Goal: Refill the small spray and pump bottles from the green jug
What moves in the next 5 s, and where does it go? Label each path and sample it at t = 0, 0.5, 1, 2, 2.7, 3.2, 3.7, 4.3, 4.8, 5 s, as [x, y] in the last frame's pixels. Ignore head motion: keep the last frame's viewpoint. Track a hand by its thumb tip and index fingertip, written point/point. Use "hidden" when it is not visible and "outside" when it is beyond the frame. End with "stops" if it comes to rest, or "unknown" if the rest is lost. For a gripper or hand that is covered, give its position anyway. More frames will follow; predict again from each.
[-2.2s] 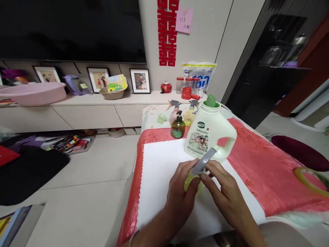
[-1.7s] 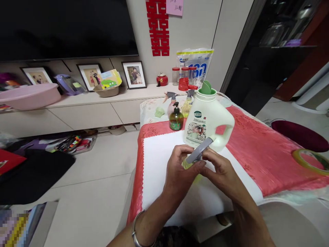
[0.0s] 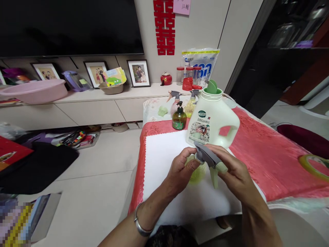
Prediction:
grey and pale green trigger spray head: [208, 156] [205, 157] [202, 159] [199, 154] [199, 153] [199, 153] [199, 153] [200, 153] [205, 151] [205, 151]
left hand: [201, 159]/[201, 155] [197, 156]/[200, 151] [198, 164]/[201, 154] [195, 158]/[198, 150] [192, 156]/[196, 149] [193, 158]/[194, 150] [191, 157]/[194, 148] [192, 158]/[195, 148] [205, 185]/[203, 154] [205, 184]/[202, 154]
right hand: [212, 164]/[205, 148] [203, 162]/[198, 150] [199, 162]/[202, 154] [197, 164]/[197, 151] [194, 162]/[198, 150] [197, 163]/[195, 150] [198, 164]/[194, 148] [197, 163]/[195, 149] [201, 163]/[199, 151] [201, 163]/[200, 154]

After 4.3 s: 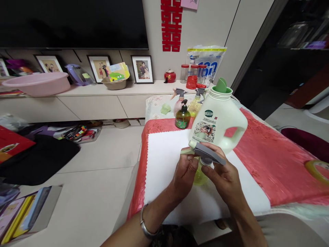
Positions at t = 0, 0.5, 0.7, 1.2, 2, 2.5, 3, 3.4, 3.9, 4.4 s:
yellow translucent spray bottle: [200, 174] [201, 170] [202, 170] [201, 159] [264, 157] [281, 158] [276, 156] [270, 140] [254, 118] [250, 115]
grey and pale green trigger spray head: [207, 154] [210, 152] [210, 152] [208, 137] outside outside outside [299, 116] [269, 100] [260, 100]
left hand: [197, 159]/[200, 149] [209, 187]/[208, 155] [209, 185]/[206, 155] [212, 176]/[199, 148] [231, 214]/[236, 203] unknown
right hand: [202, 164]/[201, 149] [207, 164]/[204, 151] [206, 164]/[205, 155] [202, 168]/[203, 144] [265, 164]/[278, 140] [289, 163]/[300, 144] [285, 159]/[292, 144] [278, 128]/[277, 128] [259, 107]/[259, 107] [255, 109]/[255, 110]

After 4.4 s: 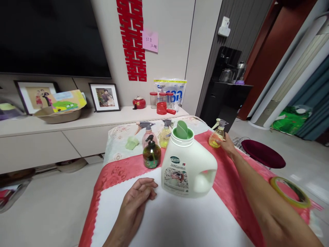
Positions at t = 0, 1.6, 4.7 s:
yellow translucent spray bottle: [216, 139] [226, 148] [226, 148]
grey and pale green trigger spray head: [221, 124] [231, 128] [231, 128]
dark green round pump bottle: [152, 156] [153, 153] outside
black pump head with tube: [151, 141] [151, 141] [157, 246]
left hand: [150, 187]/[153, 182] [160, 161]/[146, 146] outside/[170, 239]
right hand: [219, 133]/[219, 133] [218, 172]/[216, 161] outside/[144, 229]

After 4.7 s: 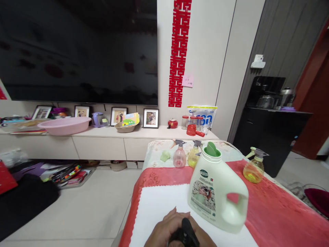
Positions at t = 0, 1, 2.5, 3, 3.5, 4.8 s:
dark green round pump bottle: [178, 241] [180, 240] [180, 241] [182, 244] stops
black pump head with tube: [188, 232] [184, 227] [185, 234] [189, 232] [178, 218] [152, 196]
left hand: outside/[197, 233] outside/[191, 231] unknown
right hand: [176, 245]/[172, 230] outside/[171, 227] [176, 242]/[171, 231] [174, 246]/[169, 232] outside/[172, 231] outside/[173, 221]

